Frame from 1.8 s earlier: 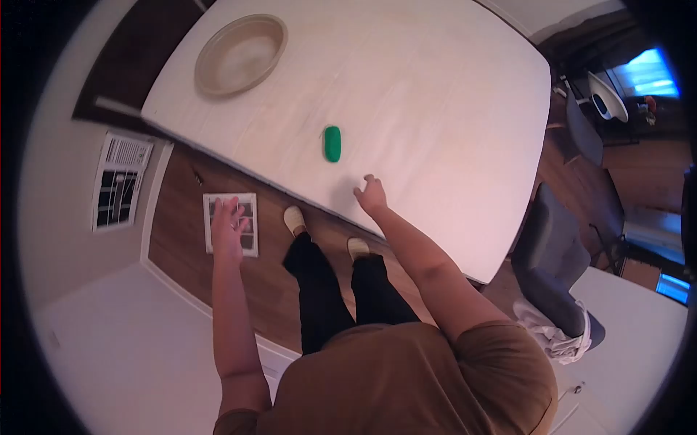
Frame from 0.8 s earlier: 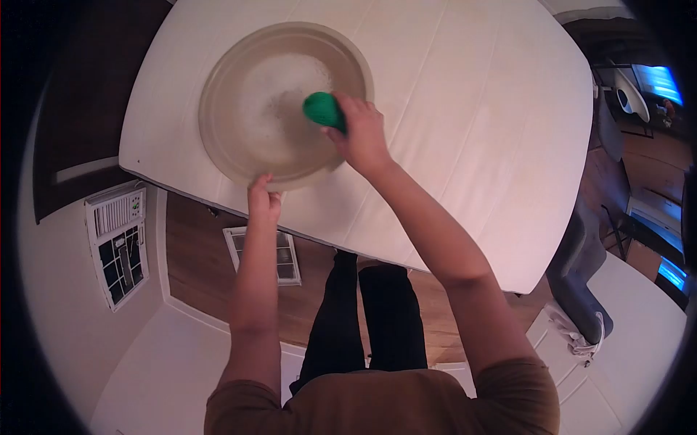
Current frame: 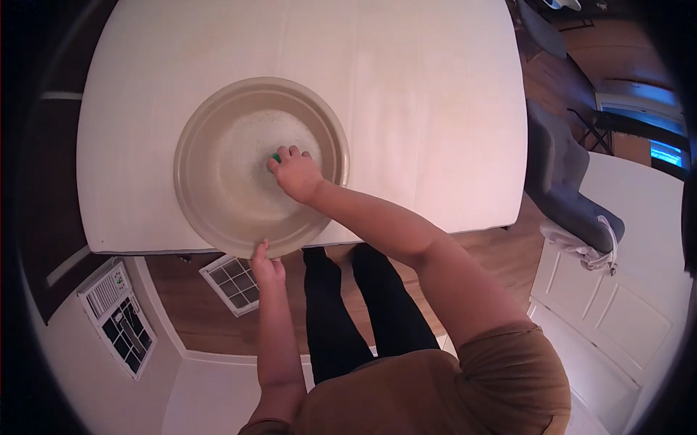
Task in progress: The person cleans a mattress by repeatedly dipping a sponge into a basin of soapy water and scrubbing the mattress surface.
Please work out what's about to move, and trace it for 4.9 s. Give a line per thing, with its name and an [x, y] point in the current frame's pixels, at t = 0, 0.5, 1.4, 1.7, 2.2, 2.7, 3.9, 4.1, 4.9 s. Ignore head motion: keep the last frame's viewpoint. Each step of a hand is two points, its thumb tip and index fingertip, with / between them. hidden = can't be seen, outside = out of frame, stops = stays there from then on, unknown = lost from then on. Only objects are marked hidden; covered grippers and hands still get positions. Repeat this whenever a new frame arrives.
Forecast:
beige plastic basin: [261, 166] [345, 144] [343, 75] [352, 62] [340, 52] [355, 42] [374, 42] [367, 50] [387, 45]
green scrubbing sponge: [277, 161] [395, 148] [393, 118] [387, 126] [370, 142] [368, 151] [376, 87] [376, 96] [398, 77]
left hand: [265, 241]/[254, 231] [295, 215]/[285, 208] [273, 180]/[268, 184] [281, 180]/[272, 183] [345, 145]/[351, 141] [343, 134]/[348, 129] [341, 141]/[347, 135] stops
right hand: [282, 173]/[275, 161] [398, 155]/[406, 134] [397, 127]/[399, 108] [388, 137]/[393, 119] [373, 154]/[376, 132] [372, 161]/[371, 143] [383, 93]/[380, 83] [378, 106]/[381, 92] [402, 82]/[400, 72]

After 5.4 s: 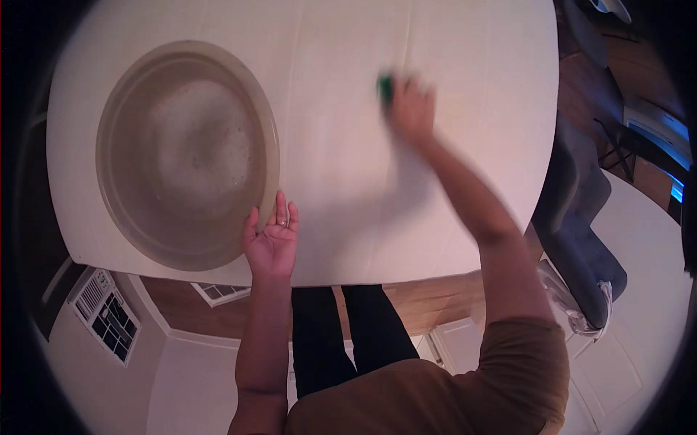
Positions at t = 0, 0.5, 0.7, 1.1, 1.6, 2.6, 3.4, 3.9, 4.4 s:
beige plastic basin: [188, 156] [187, 157] [188, 160] [197, 179] [207, 199] [228, 193] stops
green scrubbing sponge: [387, 89] [392, 80] [377, 132] [197, 211] [218, 193] [427, 33] [399, 174] [410, 164] [440, 151]
left hand: [253, 209]/[260, 194] [253, 210]/[263, 198] [253, 216]/[263, 202] [254, 252]/[264, 241] [260, 277]/[270, 263] [292, 238]/[302, 223] [292, 239]/[298, 229] stops
right hand: [391, 98]/[395, 80] [395, 90]/[401, 72] [378, 148]/[389, 126] [224, 224]/[205, 189] [236, 206]/[231, 189] [423, 48]/[426, 30] [404, 175]/[398, 163] [417, 165]/[412, 158] [443, 154]/[440, 142]

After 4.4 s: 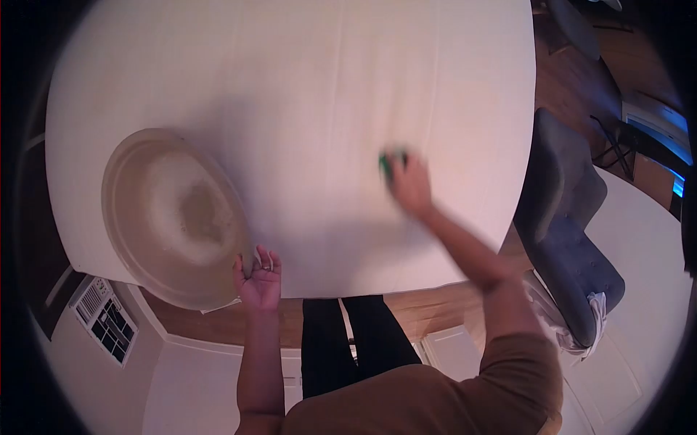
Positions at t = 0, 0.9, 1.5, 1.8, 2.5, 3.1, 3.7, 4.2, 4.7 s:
green scrubbing sponge: [390, 164] [366, 226] [165, 237] [186, 230] [376, 41] [367, 168] [332, 244] [349, 232] [348, 158]
right hand: [393, 167]/[389, 154] [373, 234]/[360, 217] [182, 235]/[168, 228] [212, 233]/[187, 217] [383, 51]/[381, 34] [379, 178]/[375, 171] [337, 200]/[327, 191] [359, 162]/[354, 145] [356, 161]/[349, 146]

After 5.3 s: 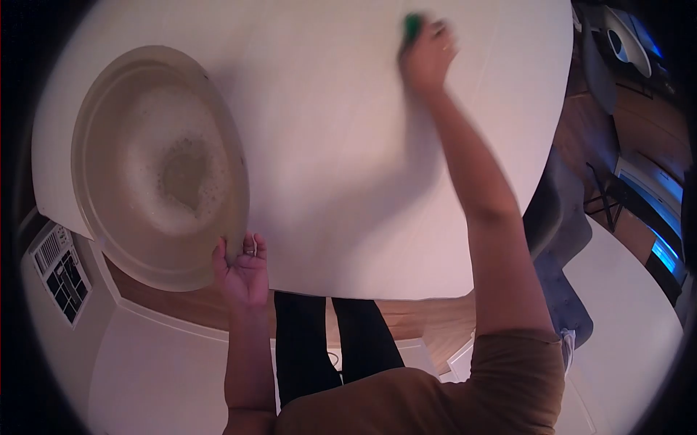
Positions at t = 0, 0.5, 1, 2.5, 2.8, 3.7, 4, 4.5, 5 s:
beige plastic basin: [160, 169] [159, 167] [151, 167] [128, 141] [130, 134] [118, 168] [122, 160] [109, 137] [103, 140]
green scrubbing sponge: [413, 28] [422, 31] [376, 4] [347, 202] [312, 281] [125, 173] [172, 233] [259, 116] [223, 143]
left hand: [217, 242]/[225, 231] [217, 243]/[224, 233] [207, 240]/[213, 231] [119, 247]/[129, 228] [131, 225]/[131, 212] [144, 241]/[136, 224] [139, 232]/[130, 218] [98, 185]/[101, 174] [83, 217]/[101, 202]
right hand: [418, 36]/[423, 19] [422, 38]/[428, 26] [378, 7]/outside [353, 210]/[356, 198] [316, 288]/[315, 273] [142, 181]/[132, 168] [190, 243]/[165, 223] [264, 141]/[256, 122] [229, 167]/[222, 149]

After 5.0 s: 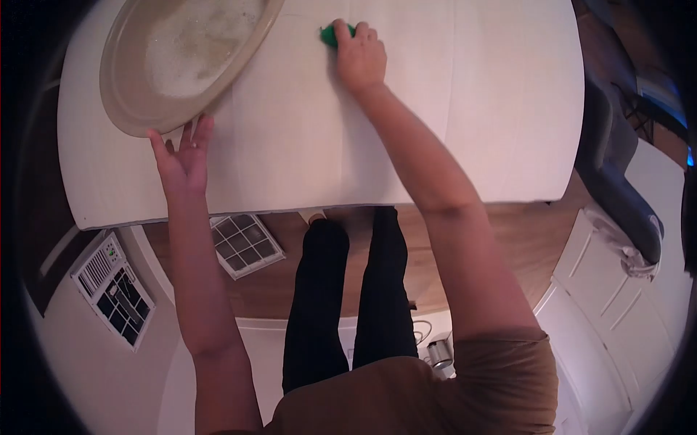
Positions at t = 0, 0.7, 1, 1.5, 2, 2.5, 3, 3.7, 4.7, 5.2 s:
beige plastic basin: [187, 49] [193, 33] [215, 54] [241, 75] [242, 77] [254, 85] [254, 85] [256, 83] [253, 84] [246, 88]
green scrubbing sponge: [333, 36] [392, 180] [383, 75] [386, 72] [402, 82] [431, 93] [422, 83] [391, 140] [402, 140] [397, 129]
left hand: [154, 130]/[172, 134] [179, 108]/[180, 106] [207, 147]/[206, 140] [251, 177]/[249, 167] [254, 180]/[253, 169] [267, 187]/[264, 177] [269, 188]/[266, 177] [272, 186]/[268, 174] [270, 186]/[272, 175] [267, 190]/[267, 179]
right hand: [340, 60]/[333, 41] [399, 179]/[389, 159] [393, 88]/[391, 68] [396, 85]/[396, 70] [410, 95]/[410, 85] [435, 106]/[441, 88] [428, 97]/[432, 82] [396, 150]/[396, 127] [409, 150]/[403, 125] [405, 137]/[395, 121]

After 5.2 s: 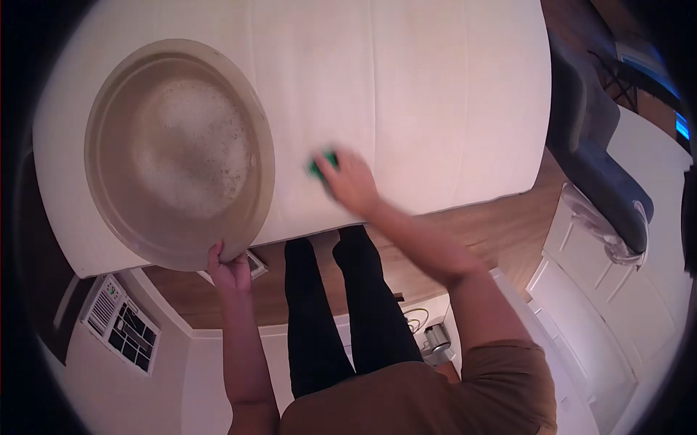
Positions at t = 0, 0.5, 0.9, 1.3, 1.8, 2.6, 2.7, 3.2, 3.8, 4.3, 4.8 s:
beige plastic basin: [180, 154] [179, 155] [178, 161] [190, 180] [192, 177] [202, 172] [203, 171] [201, 171] [206, 172] stops
green scrubbing sponge: [321, 164] [285, 165] [334, 215] [177, 194] [194, 210] [365, 75] [372, 182] [398, 184] [416, 192] [433, 187] [445, 185]
left hand: [216, 243]/[216, 231] [218, 240]/[217, 230] [222, 242]/[216, 228] [243, 255]/[238, 241] [241, 254]/[238, 242] [242, 254]/[240, 239] [245, 252]/[244, 238] [250, 245]/[251, 235] [266, 236]/[276, 216] [273, 213]/[286, 191] [276, 205]/[284, 185]
right hand: [330, 170]/[318, 157] [287, 171]/[278, 165] [342, 215]/[326, 198] [206, 202]/[176, 172] [213, 216]/[188, 195] [374, 89]/[373, 77] [378, 187]/[374, 169] [403, 190]/[397, 172] [419, 191]/[418, 173] [436, 186]/[438, 166] [448, 182]/[452, 163]

